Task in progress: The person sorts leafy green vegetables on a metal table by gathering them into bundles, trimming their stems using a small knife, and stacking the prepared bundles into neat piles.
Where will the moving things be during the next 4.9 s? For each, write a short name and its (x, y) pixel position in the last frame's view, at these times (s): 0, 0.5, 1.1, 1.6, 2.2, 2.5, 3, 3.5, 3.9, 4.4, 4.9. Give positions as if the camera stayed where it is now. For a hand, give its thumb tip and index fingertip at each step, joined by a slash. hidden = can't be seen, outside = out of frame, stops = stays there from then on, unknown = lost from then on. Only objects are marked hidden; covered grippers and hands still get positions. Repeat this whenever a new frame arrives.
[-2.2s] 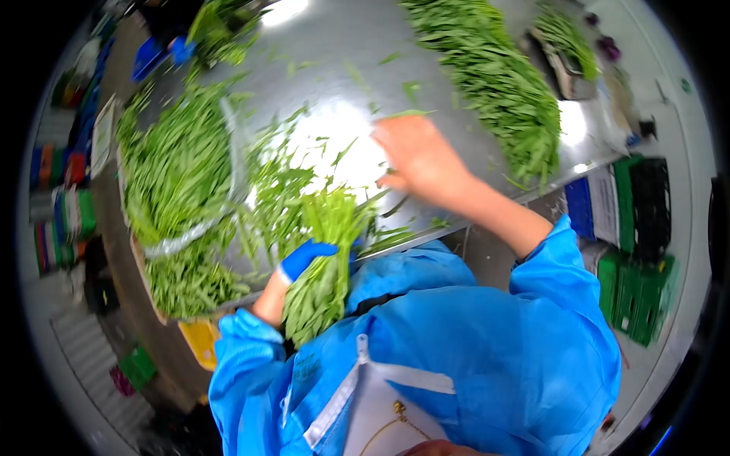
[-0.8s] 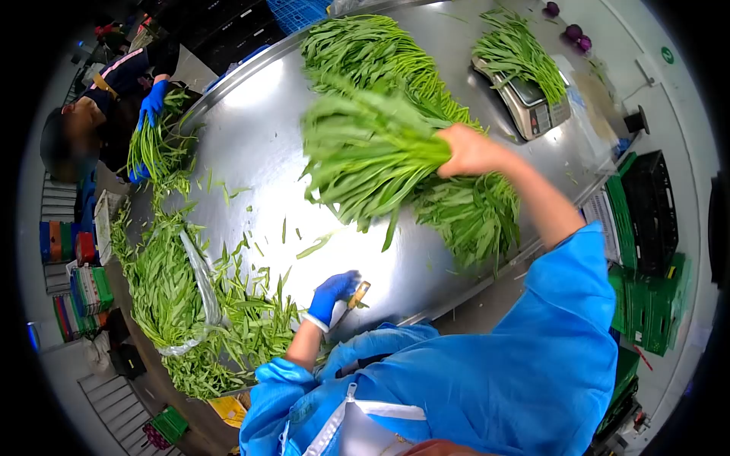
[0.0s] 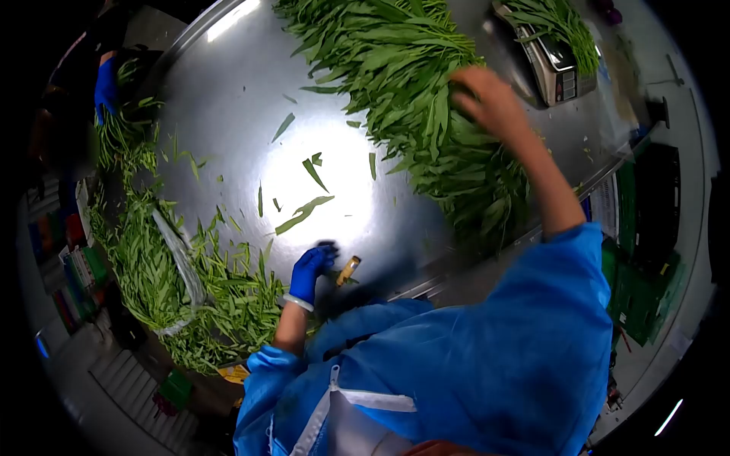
small knife with a wooden handle: (343, 277) (345, 278) (327, 292) stops
bundle of leafy greens: hidden hidden hidden hidden hidden hidden hidden (167, 323) (169, 323) (178, 333) (171, 367)
heap of loose leaf scraps: (240, 299) (240, 299) (257, 302) (248, 302) (203, 338) (181, 340) stops
left hand: (321, 253)/(330, 248) (332, 276)/(338, 269) (245, 319)/(226, 304) (297, 330)/(292, 315) (219, 356)/(212, 348) (184, 356)/(180, 350) (162, 333)/(165, 329) (166, 329)/(167, 322) (168, 330)/(169, 319) (175, 341)/(175, 328) (169, 373)/(163, 355)
right hand: (459, 95)/(452, 77) (405, 182)/(407, 180) (306, 295)/(293, 277) (282, 223)/(281, 203) (205, 351)/(193, 343) (200, 351)/(189, 345) (164, 343)/(157, 342) (172, 338)/(162, 337) (169, 339)/(159, 333) (172, 349)/(161, 337) (183, 380)/(158, 363)

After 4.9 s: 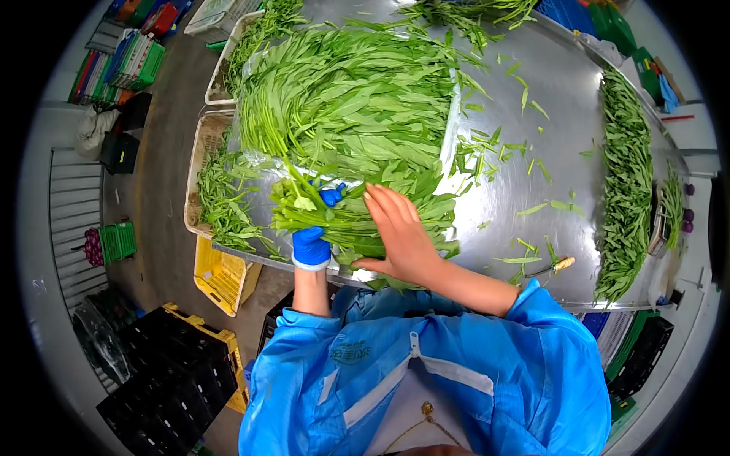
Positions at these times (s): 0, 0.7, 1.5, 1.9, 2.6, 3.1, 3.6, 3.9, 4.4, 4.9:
small knife with a wooden handle: (551, 269) (551, 269) (554, 265) (488, 235) (434, 165) (446, 209) (439, 226) (468, 251) (474, 254) (482, 256)
bundle of leafy greens: (359, 222) (358, 221) (389, 246) (416, 258) (418, 253) (400, 253) (392, 267) (361, 251) (477, 257) (423, 253)
left hand: (322, 229)/(328, 192) (313, 209)/(313, 155) (337, 182)/(358, 156) (378, 193)/(404, 178) (425, 206)/(430, 183) (412, 218)/(426, 201) (413, 239)/(421, 222) (363, 209)/(358, 185) (452, 225)/(441, 202) (402, 210)/(398, 198)
right hand: (360, 260)/(366, 196) (451, 258)/(460, 217) (563, 273)/(564, 266) (487, 218)/(480, 225) (434, 207)/(435, 189) (465, 225)/(461, 206) (444, 232)/(450, 225) (470, 264)/(470, 247) (502, 192)/(483, 188) (433, 306)/(432, 255)

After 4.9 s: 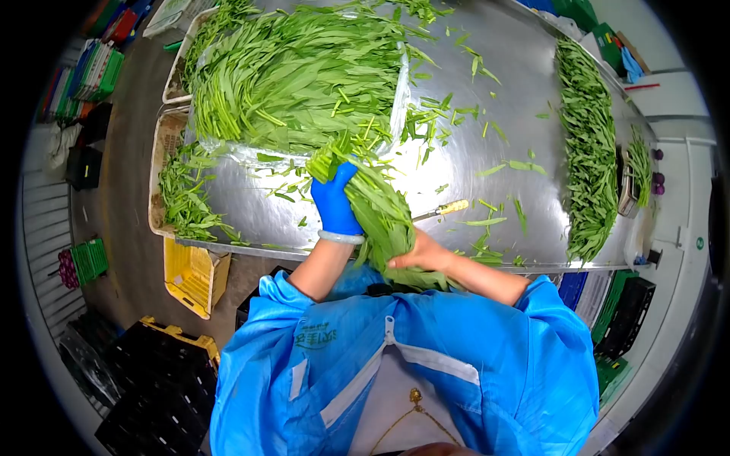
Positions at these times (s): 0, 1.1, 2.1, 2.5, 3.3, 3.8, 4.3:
bundle of leafy greens: (376, 211) (405, 193) (423, 188) (427, 199) (419, 207) (426, 210) (432, 206)
left hand: (349, 167)/(344, 156) (345, 185)/(347, 168) (341, 179)/(338, 160) (313, 166)/(311, 158) (303, 159)/(302, 142) (306, 158)/(313, 154) (306, 164)/(306, 150)
right hand: (394, 266)/(388, 217) (440, 220)/(442, 197) (485, 219)/(475, 180) (493, 226)/(475, 190) (486, 230)/(467, 194) (479, 238)/(474, 200) (463, 252)/(459, 223)

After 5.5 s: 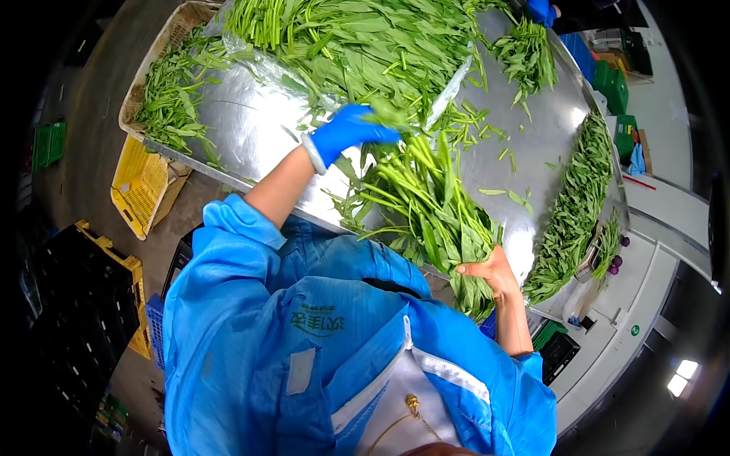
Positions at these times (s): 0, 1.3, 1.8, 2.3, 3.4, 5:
bundle of leafy greens: (447, 217) (463, 217) (484, 212) (475, 219) (435, 240) (443, 233)
left hand: (392, 136)/(395, 130) (381, 129)/(381, 121) (402, 181)/(409, 175) (391, 172)/(401, 143) (375, 169)/(388, 158) (387, 164)/(398, 152)
right hand: (458, 270)/(460, 234) (485, 269)/(481, 248) (479, 266)/(482, 231) (481, 277)/(485, 237) (493, 276)/(479, 254) (497, 263)/(479, 235)

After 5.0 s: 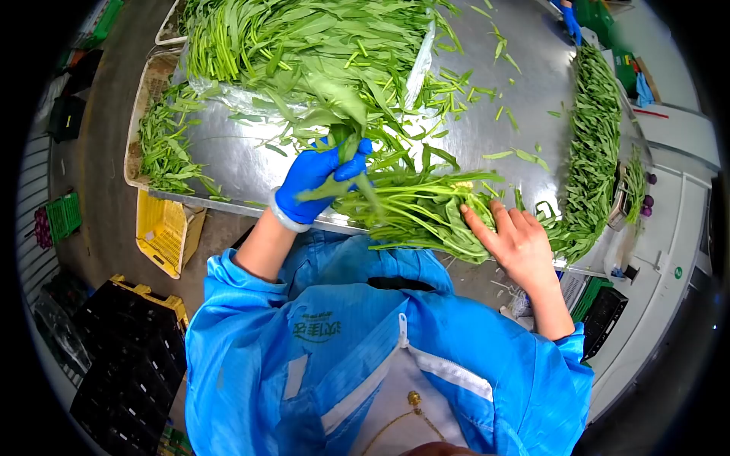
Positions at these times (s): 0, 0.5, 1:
left hand: (347, 159)/(361, 143) (309, 164)/(313, 153) (422, 194)/(431, 182)

